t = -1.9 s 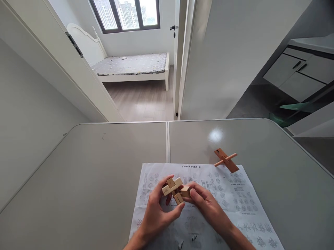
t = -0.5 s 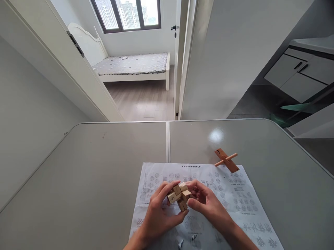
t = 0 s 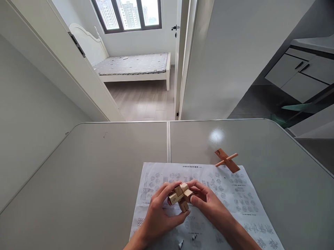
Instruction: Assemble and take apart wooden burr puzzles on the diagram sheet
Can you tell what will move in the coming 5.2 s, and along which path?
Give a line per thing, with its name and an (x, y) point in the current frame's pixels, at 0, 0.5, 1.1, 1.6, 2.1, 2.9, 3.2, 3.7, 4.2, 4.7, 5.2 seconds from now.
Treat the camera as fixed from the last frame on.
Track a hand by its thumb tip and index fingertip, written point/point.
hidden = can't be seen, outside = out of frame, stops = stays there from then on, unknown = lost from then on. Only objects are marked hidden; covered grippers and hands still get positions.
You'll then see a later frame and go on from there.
light wooden burr puzzle: (181, 196) (180, 196) (179, 198) (178, 199) (178, 200) (176, 201) (176, 202) (179, 197) (180, 198) (178, 199) (181, 208)
left hand: (185, 211)/(183, 185) (179, 202)/(181, 184) (176, 196)/(180, 189) (176, 195)/(181, 190) (171, 193)/(178, 189) (169, 194)/(178, 192) (170, 195)/(178, 194) (186, 215)/(179, 186) (188, 211)/(183, 188) (190, 220)/(183, 189) (191, 223)/(187, 193)
right hand: (190, 198)/(184, 191) (188, 201)/(185, 192) (185, 206)/(185, 194) (183, 209)/(182, 195) (184, 204)/(182, 194) (182, 212)/(181, 194) (181, 215)/(180, 196) (188, 198)/(183, 192) (186, 204)/(181, 191) (188, 197)/(182, 198) (187, 197)/(194, 224)

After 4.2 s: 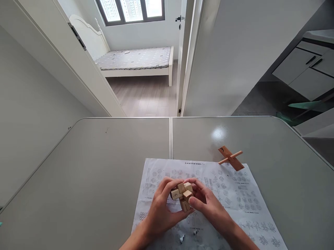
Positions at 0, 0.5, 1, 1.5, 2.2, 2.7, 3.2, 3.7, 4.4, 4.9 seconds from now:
light wooden burr puzzle: (183, 194) (181, 195) (183, 204) (210, 169) (210, 159) stops
left hand: (189, 206)/(185, 184) (192, 215)/(185, 185) (192, 219)/(189, 189) (184, 201)/(181, 177) (182, 196)/(183, 184) (182, 193)/(185, 187) stops
right hand: (188, 200)/(183, 187) (190, 193)/(183, 194) (188, 193)/(196, 219) (209, 170)/(206, 181) (200, 178)/(197, 186) (191, 184)/(189, 192) (191, 184)/(189, 192) (191, 184)/(189, 192) (190, 185)/(189, 191) (189, 190)/(189, 193)

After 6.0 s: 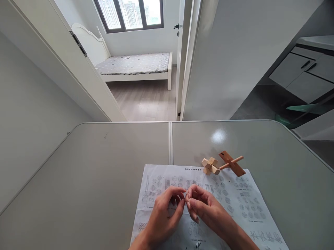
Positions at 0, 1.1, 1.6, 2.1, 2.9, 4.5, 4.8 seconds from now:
brown notched wooden slat marked 3: (232, 163) (232, 163) (232, 163) (232, 163) (232, 163) (237, 163) (241, 163)
brown slotted wooden slat: (232, 162) (232, 162) (232, 162) (232, 162) (232, 162) (238, 166) (242, 169)
left hand: (184, 202)/(186, 196) (184, 201)/(186, 196) (183, 202)/(186, 196) (184, 201)/(186, 196) (155, 182)/(155, 196) (150, 182)/(149, 189) (152, 183)/(149, 189)
right hand: (190, 201)/(190, 203) (192, 203)/(192, 203) (195, 200)/(195, 199) (211, 187)/(211, 184) (226, 179)/(233, 193) (232, 170)/(234, 165) (231, 170)/(231, 169)

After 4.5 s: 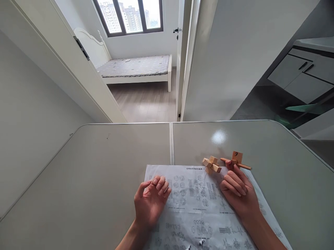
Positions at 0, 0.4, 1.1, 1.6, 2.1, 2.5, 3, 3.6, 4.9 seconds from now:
brown notched wooden slat marked 3: (236, 160) (240, 161) (220, 171) (208, 178) (198, 188) (194, 195) (194, 197) (191, 194) (197, 197)
brown notched wooden slat marked 1: hidden hidden hidden (201, 182) (194, 192) (191, 196) stops
brown slotted wooden slat: (237, 164) (241, 166) (219, 180) (205, 189) (196, 196) (194, 199) (193, 200) (189, 197) (193, 196)
left hand: (153, 181)/(152, 188) (154, 181)/(152, 187) (156, 180)/(153, 187) (163, 179)/(161, 189) (177, 189)/(178, 204) (182, 193)/(178, 210) (181, 193)/(177, 209) (178, 190)/(179, 204) (182, 194)/(184, 206)

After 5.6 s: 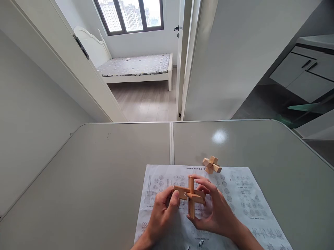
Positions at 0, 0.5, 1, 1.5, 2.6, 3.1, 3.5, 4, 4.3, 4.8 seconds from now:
brown notched wooden slat marked 3: (195, 197) (194, 196) (194, 196) (194, 196) (194, 202) (194, 203) (197, 199) (194, 198) (188, 194) (184, 194)
brown notched wooden slat marked 1: (187, 194) (186, 193) (185, 193) (185, 192) (185, 191) (186, 189) (187, 187) (187, 184) (183, 182) (184, 180)
brown slotted wooden slat: (192, 198) (192, 197) (191, 196) (191, 195) (191, 193) (192, 192) (194, 188) (200, 188) (197, 198) (195, 197)
left hand: (178, 191)/(175, 206) (177, 191)/(175, 206) (177, 190)/(177, 204) (178, 190)/(179, 204) (177, 189)/(183, 198) (177, 190)/(183, 201) (190, 205)/(193, 199) (186, 200)/(189, 196) (181, 194)/(187, 191) (176, 191)/(183, 192)
right hand: (191, 211)/(196, 183) (192, 210)/(195, 184) (190, 212)/(194, 195) (191, 211)/(191, 195) (191, 210)/(192, 201) (190, 211)/(197, 200) (191, 210)/(196, 184) (192, 209)/(190, 183) (194, 207)/(187, 191) (194, 200)/(190, 191)

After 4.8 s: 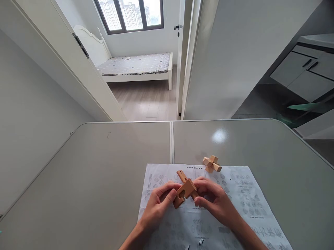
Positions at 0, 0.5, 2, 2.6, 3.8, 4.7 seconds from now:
brown notched wooden slat marked 3: (184, 193) (165, 176) (166, 174) (166, 174) (167, 173) (165, 177)
brown notched wooden slat marked 1: (184, 178) (184, 188) (189, 184) (189, 179) (190, 182) (186, 175)
brown slotted wooden slat: (195, 195) (186, 196) (188, 201) (182, 193) (180, 194) (184, 191)
left hand: (176, 190)/(183, 191) (166, 180)/(171, 178) (166, 179)/(171, 177) (167, 179)/(171, 179) stops
right hand: (193, 198)/(190, 190) (187, 206)/(187, 195) (187, 201)/(181, 198) (190, 196)/(183, 191) (188, 198)/(181, 194) (194, 195)/(183, 187)

